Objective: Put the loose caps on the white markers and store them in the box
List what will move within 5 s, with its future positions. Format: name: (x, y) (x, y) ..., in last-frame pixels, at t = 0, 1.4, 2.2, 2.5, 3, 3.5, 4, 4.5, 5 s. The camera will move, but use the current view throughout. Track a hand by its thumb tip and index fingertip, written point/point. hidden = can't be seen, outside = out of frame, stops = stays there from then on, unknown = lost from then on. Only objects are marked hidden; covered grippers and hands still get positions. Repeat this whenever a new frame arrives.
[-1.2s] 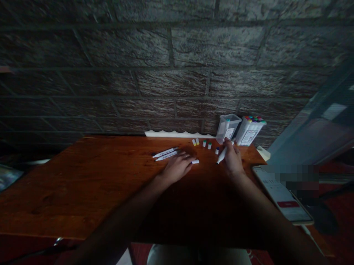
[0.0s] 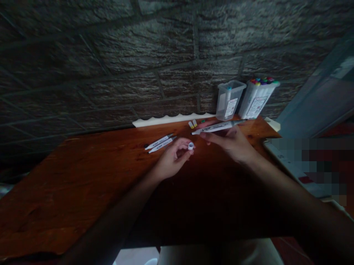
white dual-tip marker (blue): (218, 127) (226, 127) (223, 128) (220, 130) (217, 137) (224, 128) (217, 127) (202, 139) (196, 148)
white cap with blue end: (191, 146) (185, 141) (186, 146) (186, 143) (185, 145) (186, 146) (184, 143) (177, 138) (171, 137)
left hand: (194, 152)/(193, 146) (189, 147)/(189, 141) (192, 152)/(189, 143) (191, 149)/(190, 141) (190, 151)/(191, 143) (191, 151)/(189, 144) (190, 148)/(187, 144) (183, 143)/(181, 137) (179, 140)/(177, 134)
right hand: (203, 135)/(200, 128) (212, 130)/(207, 124) (206, 130)/(203, 129) (203, 133)/(201, 132) (201, 143)/(198, 140) (209, 134)/(206, 130) (205, 131)/(206, 138) (197, 145)/(197, 145) (195, 159)/(190, 135)

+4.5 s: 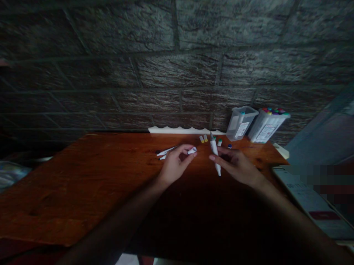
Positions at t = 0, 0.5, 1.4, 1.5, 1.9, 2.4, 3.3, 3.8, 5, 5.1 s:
white dual-tip marker (blue): (215, 155) (208, 162) (227, 152) (223, 155) (238, 142) (236, 143) (233, 144) (226, 146) (232, 146) (232, 146)
white cap with blue end: (192, 150) (189, 148) (195, 154) (195, 156) (198, 157) (196, 155) (199, 160) (197, 160) (197, 156) (197, 156)
left hand: (195, 156)/(194, 150) (192, 152)/(191, 147) (199, 160)/(199, 153) (199, 160)/(200, 153) (201, 162)/(202, 155) (201, 161)/(199, 154) (203, 164)/(201, 160) (203, 164)/(198, 159) (201, 160)/(198, 155) (201, 160)/(198, 155)
right hand: (211, 160)/(209, 160) (206, 172)/(204, 149) (214, 158)/(210, 155) (212, 160)/(206, 156) (225, 144)/(224, 143) (223, 146)/(223, 151) (224, 144)/(219, 146) (219, 147)/(215, 148) (225, 146)/(220, 149) (225, 147)/(221, 149)

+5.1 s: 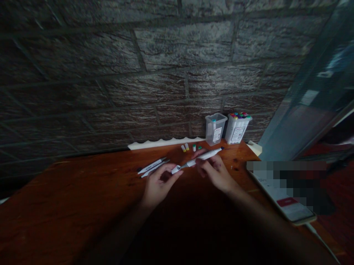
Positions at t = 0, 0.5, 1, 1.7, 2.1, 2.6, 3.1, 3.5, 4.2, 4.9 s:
white dual-tip marker (blue): (203, 157) (203, 157) (198, 156) (191, 163) (192, 159) (192, 159) (191, 163) stops
white cap with blue end: (176, 169) (175, 170) (176, 170) (175, 172) (179, 166) (182, 170) (186, 175) (189, 177) (190, 175) (184, 172)
left hand: (180, 173)/(177, 168) (180, 173)/(176, 168) (181, 175)/(178, 169) (182, 176)/(180, 167) (177, 170)/(179, 163) (182, 175)/(183, 167) (187, 181)/(189, 177) (187, 182)/(190, 179) (167, 167)/(169, 163) (183, 178)/(184, 172)
right hand: (196, 159)/(194, 161) (199, 157)/(194, 158) (195, 156)/(194, 164) (187, 165)/(188, 169) (191, 161)/(192, 160) (190, 162)/(190, 162) (188, 169)/(188, 168) (191, 171)/(190, 169) (189, 169)/(190, 170) (188, 165)/(191, 166)

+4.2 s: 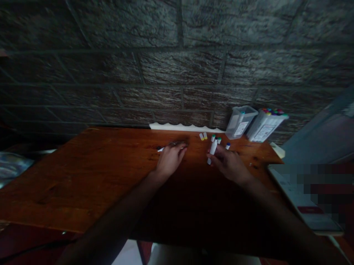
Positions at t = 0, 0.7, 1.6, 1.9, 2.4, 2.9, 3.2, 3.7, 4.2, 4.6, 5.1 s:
white dual-tip marker (blue): (212, 151) (213, 151) (211, 154) (208, 152) (209, 152) (214, 160) (218, 169) (217, 166) (206, 152) (205, 153) (212, 158)
white cap with blue end: (209, 161) (203, 157) (200, 160) (198, 159) (197, 159) (198, 161) (204, 169) (202, 165) (195, 161) (189, 157) (194, 162)
white cap with blue end: (228, 146) hidden (229, 142) (230, 138) (223, 143) (232, 158) (234, 168) (234, 166) (219, 147) (222, 147) (230, 155)
left hand: (187, 150)/(188, 146) (203, 162)/(202, 157) (202, 164)/(203, 163) (201, 162)/(202, 160) (200, 162)/(201, 159) (202, 165)/(206, 161) (206, 172)/(209, 167) (206, 169)/(208, 164) (199, 156)/(198, 163) (200, 157)/(200, 158) (204, 164)/(206, 156)
right hand: (210, 155)/(210, 156) (211, 151)/(211, 153) (228, 145)/(229, 145) (230, 142)/(228, 143) (224, 146)/(223, 147) (245, 130)/(226, 139) (243, 132)/(225, 147) (238, 134)/(231, 141) (224, 147)/(220, 141) (226, 147)/(224, 143) (234, 136)/(226, 146)

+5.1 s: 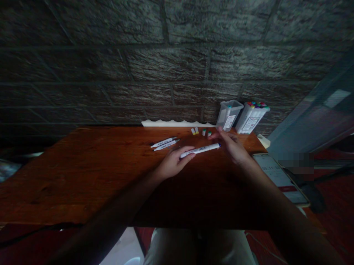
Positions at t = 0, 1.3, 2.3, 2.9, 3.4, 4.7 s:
white dual-tip marker (blue): (200, 150) (194, 145) (193, 151) (196, 139) (188, 150) (186, 154)
white cap with blue end: (184, 155) (182, 148) hidden (180, 140) (179, 134) (182, 136)
white cap with blue end: (216, 146) (206, 142) (200, 151) (211, 138) (195, 165) (189, 173)
left hand: (194, 156)/(196, 149) (188, 150)/(190, 144) (192, 155)/(197, 149) (184, 142)/(183, 137) (181, 141)/(180, 130) (182, 144)/(185, 135)
right hand: (220, 128)/(213, 138) (208, 137)/(209, 146) (195, 158)/(194, 149) (213, 135)/(212, 136) (192, 166)/(193, 165) (187, 173)/(184, 170)

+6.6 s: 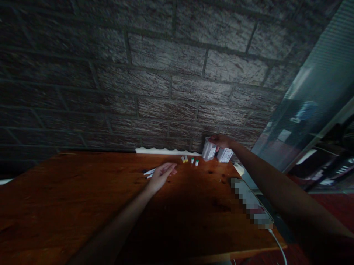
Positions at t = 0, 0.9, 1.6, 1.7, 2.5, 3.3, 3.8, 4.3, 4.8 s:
white dual-tip marker (green): hidden hidden hidden hidden (174, 173) (178, 178) (178, 175) (179, 185) (181, 184)
left hand: (175, 166)/(177, 166) (174, 165)/(176, 165) (165, 172)/(165, 172) (165, 172)/(165, 172) (177, 170)/(177, 168) (179, 173)/(181, 170) (176, 171)/(180, 167) (181, 181)/(184, 176) (183, 182)/(185, 176)

